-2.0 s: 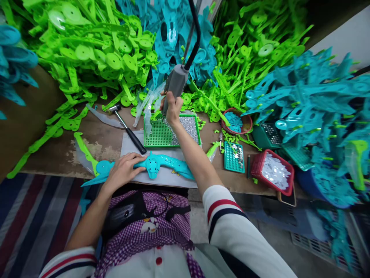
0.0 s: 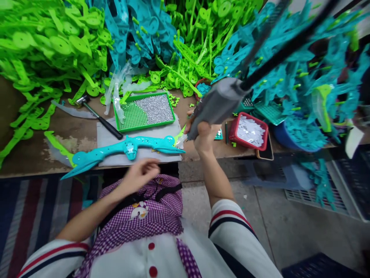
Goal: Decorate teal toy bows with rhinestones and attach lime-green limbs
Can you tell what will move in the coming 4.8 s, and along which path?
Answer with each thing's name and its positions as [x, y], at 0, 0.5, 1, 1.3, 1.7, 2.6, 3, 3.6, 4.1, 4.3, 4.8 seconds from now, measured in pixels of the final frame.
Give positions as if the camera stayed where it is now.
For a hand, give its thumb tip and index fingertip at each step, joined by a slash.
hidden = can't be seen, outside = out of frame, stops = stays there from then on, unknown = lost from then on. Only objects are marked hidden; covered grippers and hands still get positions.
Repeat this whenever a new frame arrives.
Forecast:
gray electric screwdriver: [214, 107] [194, 103] [132, 77] [93, 85] [82, 88] [75, 91] [68, 92] [63, 92] [69, 91] [68, 90] [54, 43]
left hand: [159, 166]/[158, 161] [184, 145]/[188, 148] [147, 126]/[151, 109] [129, 117]/[127, 115] [124, 121]/[119, 119] [115, 124]/[110, 120] [105, 124]/[100, 120] [102, 125]/[97, 121] [104, 124]/[101, 122] [104, 123]/[100, 120] [57, 152]/[37, 148]
right hand: [201, 123]/[187, 123] [184, 113]/[177, 122] [218, 113]/[216, 105] [242, 125]/[242, 122] [250, 125]/[250, 126] [260, 122]/[261, 126] [165, 126]/[164, 130] [153, 133]/[158, 139] [154, 135]/[154, 141] [152, 136]/[152, 140] [122, 167]/[123, 165]

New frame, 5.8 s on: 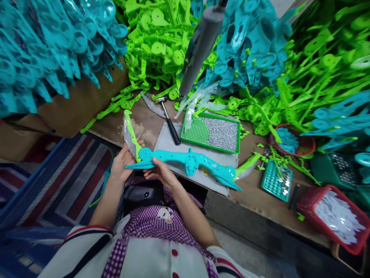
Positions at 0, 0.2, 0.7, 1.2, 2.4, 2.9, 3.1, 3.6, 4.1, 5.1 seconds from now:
teal toy bow with lime-green limbs: [191, 161] [191, 161] [191, 153] [190, 154] [194, 155] [198, 148] [192, 152] [186, 154] [186, 158] [188, 158]
small black-handled hammer: [169, 120] [169, 120] [169, 120] [169, 120] [169, 120] [169, 120] [169, 120] [169, 120] [169, 120] [167, 144]
left hand: [128, 139]/[137, 139] [124, 139]/[133, 140] [123, 139]/[128, 142] [126, 137]/[127, 137] [131, 125]/[131, 129] [135, 137]/[116, 118] [134, 141]/[117, 131] [134, 147]/[130, 151] [164, 134]/[164, 133] [163, 167]/[163, 168]
right hand: [151, 156]/[145, 165] [152, 156]/[152, 164] [154, 154]/[148, 166] [257, 155]/[264, 153] [282, 148]/[282, 155] [324, 183]/[304, 179] [295, 198]/[281, 190] [262, 201]/[259, 199] [254, 191]/[250, 186] [177, 133]/[159, 136]

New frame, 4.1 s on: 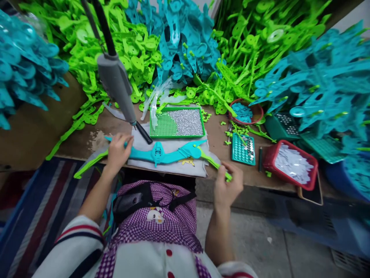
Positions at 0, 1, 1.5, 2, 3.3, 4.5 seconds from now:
small black-handled hammer: [136, 125] [137, 147] [205, 179] [205, 178] hidden [113, 163]
left hand: [132, 138]/[133, 137] [139, 169]/[138, 170] [169, 164]/[176, 156] [170, 162]/[178, 157] [163, 164]/[168, 154] [92, 164]/[95, 169]
right hand: [218, 165]/[217, 161] [128, 134]/[118, 141] [205, 177]/[201, 176] [202, 178]/[201, 167] unknown

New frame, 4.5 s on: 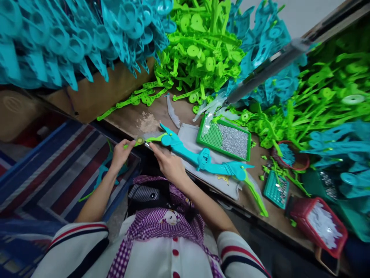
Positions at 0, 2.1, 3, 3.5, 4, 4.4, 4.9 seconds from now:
teal toy bow with lime-green limbs: [203, 161] [220, 159] [214, 154] [218, 148] [218, 147] [219, 148] [215, 148]
small black-handled hammer: [157, 151] [182, 131] stops
left hand: [135, 143]/[133, 148] [171, 153]/[172, 131] [212, 150]/[196, 154] [172, 138]/[171, 134] [212, 155]/[218, 143] [219, 154]/[221, 142] [200, 145]/[204, 139]
right hand: [158, 157]/[151, 145] [233, 165]/[228, 156] [250, 176]/[252, 171] [253, 168]/[253, 159] [256, 166]/[253, 157] [257, 168]/[255, 159] [251, 169]/[250, 161]

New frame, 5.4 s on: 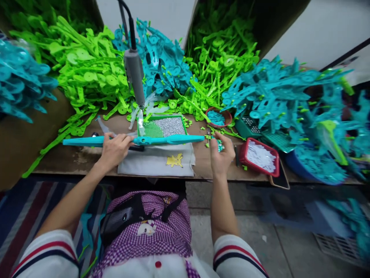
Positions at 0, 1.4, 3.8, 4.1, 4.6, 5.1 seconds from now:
teal toy bow with lime-green limbs: [140, 141] [137, 145] [83, 228] [63, 247] hidden hidden
left hand: [133, 142]/[134, 141] [69, 150]/[71, 146] [92, 205]/[91, 203] [31, 145]/[1, 135] outside [74, 137]/[59, 126]
right hand: [208, 139]/[209, 130] [199, 135]/[195, 135] [122, 193]/[123, 193] [118, 191]/[116, 190] [145, 181]/[142, 180] [140, 171]/[135, 170]

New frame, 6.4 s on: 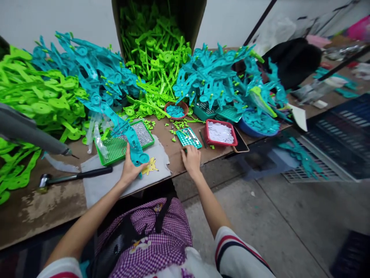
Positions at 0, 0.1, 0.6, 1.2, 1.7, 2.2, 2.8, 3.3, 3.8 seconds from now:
teal bow body without limbs: [116, 124] [117, 122] [120, 123] [123, 125] [125, 127] [128, 132] [131, 136] stops
small lime-green plastic sprue: hidden hidden hidden [188, 120] [190, 121] [183, 128] [70, 231] hidden hidden
left hand: [149, 162]/[128, 141] [148, 162]/[129, 142] [149, 163]/[130, 142] [150, 164]/[134, 145] [150, 164]/[135, 146] [149, 165]/[139, 149] [76, 220]/[85, 211] unknown
right hand: [182, 151]/[182, 148] [186, 152]/[183, 149] [178, 141]/[179, 141] [197, 120]/[195, 119] [200, 118]/[198, 115] [181, 134]/[183, 133] [80, 238]/[81, 234] [75, 249]/[77, 248] [65, 225]/[62, 225]

